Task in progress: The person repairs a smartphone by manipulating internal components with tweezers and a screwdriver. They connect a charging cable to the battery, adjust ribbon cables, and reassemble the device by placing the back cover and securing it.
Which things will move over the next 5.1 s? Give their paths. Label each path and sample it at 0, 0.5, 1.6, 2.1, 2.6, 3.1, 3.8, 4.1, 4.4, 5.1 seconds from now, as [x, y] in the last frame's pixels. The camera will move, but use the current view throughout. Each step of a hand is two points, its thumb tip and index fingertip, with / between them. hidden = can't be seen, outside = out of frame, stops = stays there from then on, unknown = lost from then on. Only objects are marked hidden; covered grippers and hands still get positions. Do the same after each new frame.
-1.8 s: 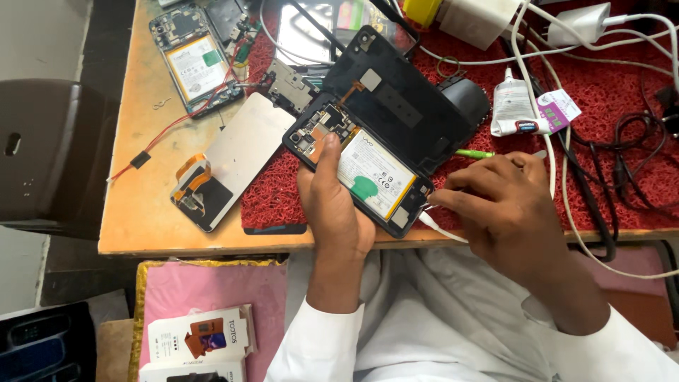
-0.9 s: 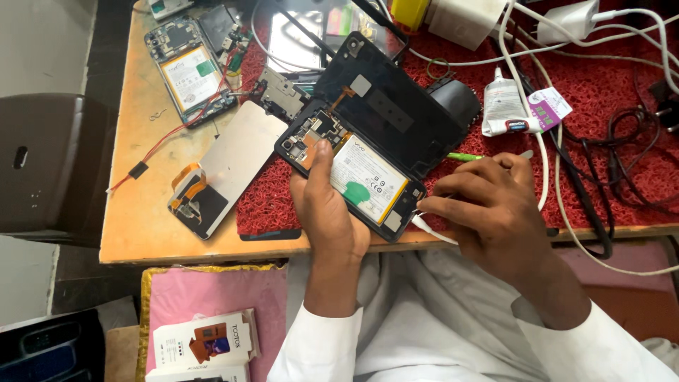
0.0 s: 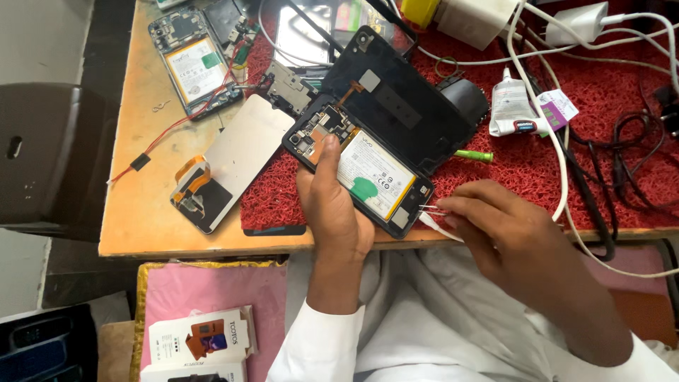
metal tweezers: [441, 211] [437, 208] [438, 210] [438, 211] [460, 213] [442, 210] [440, 209] [437, 209] [437, 208] [468, 222]

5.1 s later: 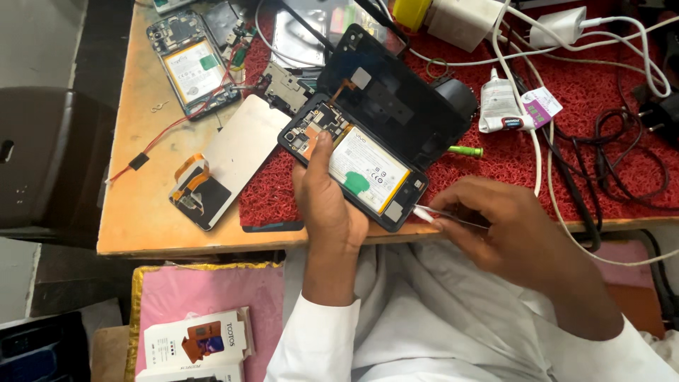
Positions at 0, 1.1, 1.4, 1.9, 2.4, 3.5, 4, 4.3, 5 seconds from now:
metal tweezers: [458, 219] [435, 210] [452, 217] [455, 218] [427, 222] [469, 266] [442, 315] [442, 167] [389, 133]
left hand: [323, 136]/[329, 118] [324, 137]/[329, 119] [323, 136]/[329, 119] [324, 135]/[331, 117] [324, 136]/[328, 115] [323, 136]/[326, 114] [323, 134]/[328, 113] [335, 136]/[331, 114] [337, 131]/[335, 116]
right hand: [436, 226]/[436, 208] [437, 220]/[437, 208] [435, 220]/[438, 209] [436, 223]/[437, 209] [433, 230]/[428, 215] [442, 278]/[443, 259] [444, 335]/[428, 303] [458, 200]/[455, 174] [399, 152]/[401, 136]

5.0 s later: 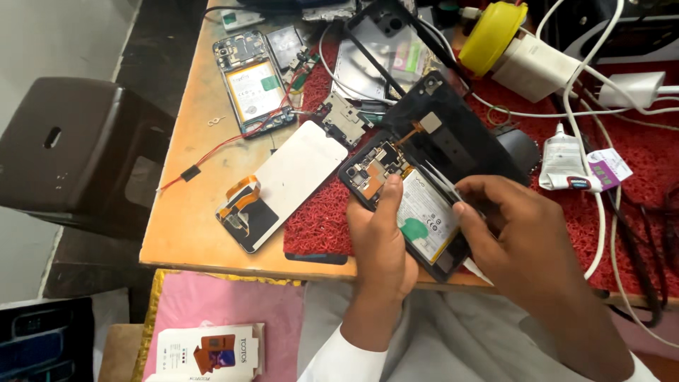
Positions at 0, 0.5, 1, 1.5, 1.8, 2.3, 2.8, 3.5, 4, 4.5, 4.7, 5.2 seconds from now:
metal tweezers: [448, 187] [451, 191] [450, 187] [449, 186] [451, 186] [457, 190] [447, 170] [445, 171] [460, 182] [460, 181] [449, 176] [451, 175]
right hand: [457, 209]/[459, 191] [462, 207]/[461, 192] [460, 206]/[459, 189] [458, 204]/[458, 188] [460, 204]/[460, 190] [459, 207]/[462, 180] [474, 184]/[461, 166] [468, 183]/[457, 168] [459, 192]/[458, 175] [464, 193]/[466, 178] [464, 186]/[459, 172] [463, 187]/[464, 175]

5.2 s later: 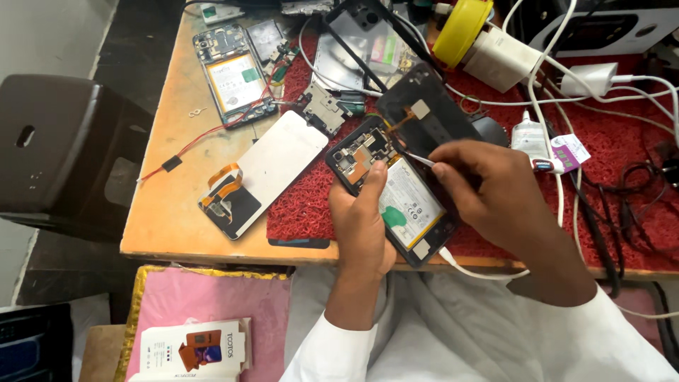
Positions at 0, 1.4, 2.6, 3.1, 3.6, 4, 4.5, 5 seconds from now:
metal tweezers: [425, 161] [440, 157] [436, 155] [427, 152] [420, 150] [420, 149] [422, 146] hidden
black phone back cover: [433, 119] [432, 123] [430, 121] [452, 145] stops
left hand: [379, 165]/[381, 150] [382, 167]/[382, 151] [384, 167]/[383, 152] [384, 168]/[383, 151] [384, 167]/[385, 151] [384, 166]/[383, 152] [386, 168]/[394, 150] [387, 168]/[394, 148]
right hand: [437, 172]/[437, 161] [435, 170]/[439, 151] [425, 164]/[432, 150] [427, 161]/[428, 148] [425, 158]/[424, 146] [426, 152]/[424, 146] [432, 154]/[430, 144] [498, 209]/[483, 209]

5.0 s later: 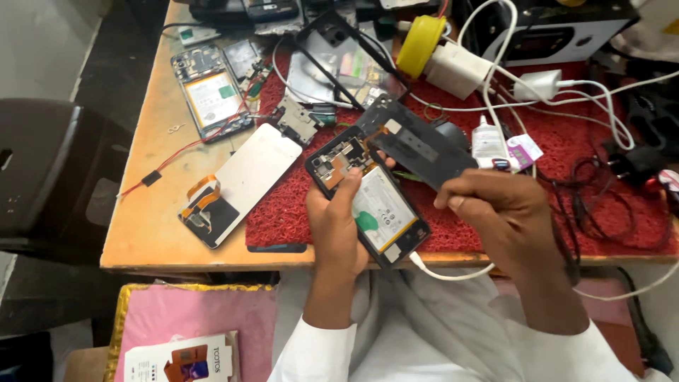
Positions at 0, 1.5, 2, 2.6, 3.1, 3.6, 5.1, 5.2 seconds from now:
metal tweezers: hidden hidden hidden hidden hidden hidden [395, 259] [389, 234]
left hand: [358, 170]/[364, 152] [361, 171]/[367, 152] [360, 171]/[364, 151] [360, 169]/[365, 151] [359, 170]/[366, 151] [359, 169]/[368, 153] [283, 176]/[348, 146] [286, 175]/[349, 146]
right hand: [459, 203]/[446, 204] [459, 262]/[460, 235] [472, 253]/[463, 247] [460, 256]/[450, 249] [455, 274]/[461, 257] [472, 271]/[471, 266] [404, 278]/[398, 249] [385, 245]/[389, 223]

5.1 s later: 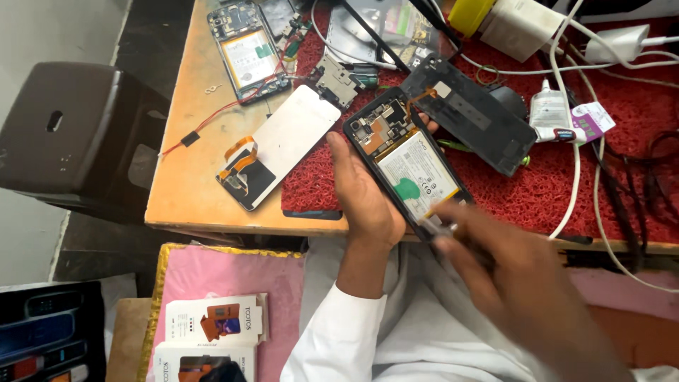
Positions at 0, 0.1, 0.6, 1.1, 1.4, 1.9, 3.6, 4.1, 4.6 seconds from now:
opened smartphone with exposed battery: [407, 166] [407, 165] [404, 160] [404, 161] [403, 163] [401, 162] hidden hidden [359, 213]
metal tweezers: [440, 229] [435, 202] [419, 171] [410, 161] [403, 164] [421, 167] hidden hidden hidden
left hand: [327, 136]/[397, 106] [329, 135]/[398, 106] [335, 133]/[402, 108] [339, 132]/[400, 109] [341, 132]/[402, 111] [340, 132]/[395, 110] [241, 354]/[266, 328] [226, 352]/[246, 326] [312, 190]/[333, 175]
right hand: [449, 250]/[444, 220] [431, 214]/[436, 192] [418, 183]/[417, 163] [419, 171]/[413, 154] [419, 168]/[410, 155] [421, 181]/[415, 165] unknown

